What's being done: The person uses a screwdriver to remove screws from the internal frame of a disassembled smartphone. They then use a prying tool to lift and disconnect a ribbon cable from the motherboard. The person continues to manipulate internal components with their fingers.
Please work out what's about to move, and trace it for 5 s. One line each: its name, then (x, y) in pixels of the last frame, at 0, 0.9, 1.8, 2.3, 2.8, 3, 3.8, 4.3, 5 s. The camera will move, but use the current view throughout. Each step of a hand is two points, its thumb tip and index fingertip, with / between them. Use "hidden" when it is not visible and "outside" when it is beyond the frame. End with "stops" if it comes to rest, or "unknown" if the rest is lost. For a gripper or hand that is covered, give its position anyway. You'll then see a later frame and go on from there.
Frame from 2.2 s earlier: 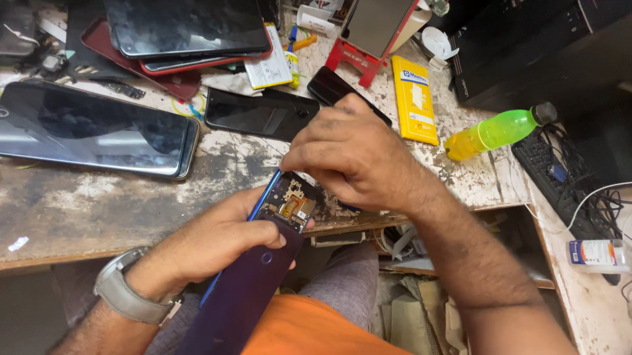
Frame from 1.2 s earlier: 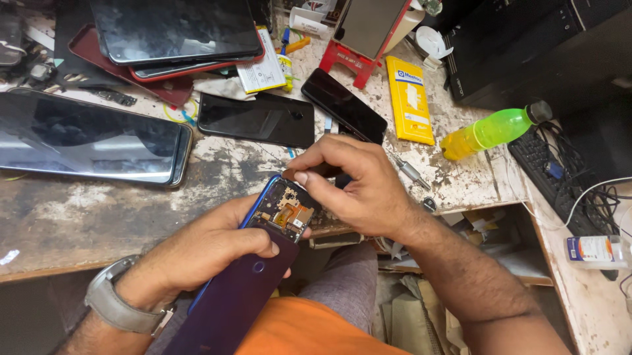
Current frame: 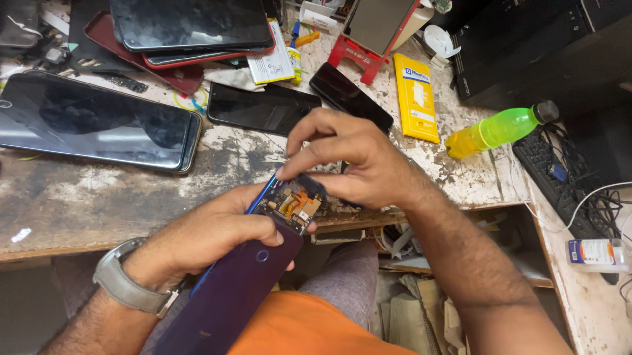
opened smartphone with exposed battery and motherboard: (281, 210) (285, 205) (282, 197) (268, 184) (268, 175) (261, 171) (234, 153) (225, 194) (227, 200)
blue-purple phone back cover: (235, 291) (240, 284) (240, 282) (252, 271) (259, 264) (264, 261) (269, 235) (309, 214) (291, 102)
small black motherboard cover frame: (299, 184) (261, 164) (264, 128) (345, 155) hidden hidden hidden hidden hidden
left hand: (275, 235)/(307, 221) (276, 230)/(299, 219) (274, 229)/(303, 208) (267, 214)/(291, 184) (271, 206)/(293, 178) (272, 200)/(288, 181) (257, 182)/(260, 145) (123, 161)/(223, 125) (114, 176)/(243, 138)
right hand: (301, 183)/(285, 173) (278, 166)/(278, 151) (277, 117)/(276, 117) (353, 158)/(357, 147) (338, 139)/(343, 130) (295, 158)/(295, 149) (260, 279)/(288, 172) (306, 265)/(309, 199) (298, 147)/(296, 103)

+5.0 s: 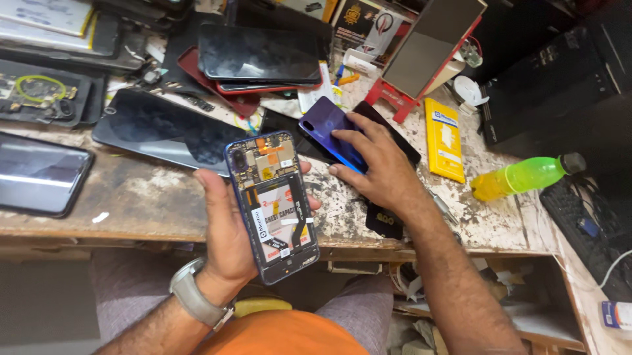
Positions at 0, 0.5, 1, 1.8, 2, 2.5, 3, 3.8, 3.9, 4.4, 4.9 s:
opened smartphone with exposed battery and motherboard: (274, 207) (283, 210) (291, 216) (294, 217) (291, 216) (295, 220) (287, 218) (284, 215) (283, 215) (284, 221) (265, 210)
left hand: (193, 174)/(293, 157) (222, 172)/(305, 164) (250, 183)/(306, 180) (254, 186)/(309, 187) (247, 182)/(309, 184) (257, 187)/(314, 188) (233, 177)/(300, 171) (277, 185)/(298, 170) (282, 194)/(297, 171) (283, 220)/(300, 177) (258, 173)/(280, 163)
right hand: (334, 172)/(338, 135) (325, 189)/(323, 176) (312, 199)/(320, 190) (320, 200)/(327, 191) (325, 197)/(329, 187) (326, 202)/(333, 193) (285, 233)/(295, 182) (278, 263)/(290, 215) (295, 251)/(313, 202) (319, 211)/(322, 191) (432, 199)/(431, 188)

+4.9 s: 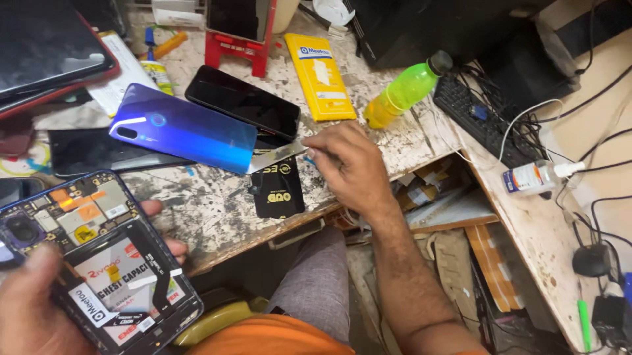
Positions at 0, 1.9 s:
opened smartphone with exposed battery and motherboard: (104, 264) (149, 257)
left hand: (48, 234)/(108, 192) (91, 220)/(150, 185)

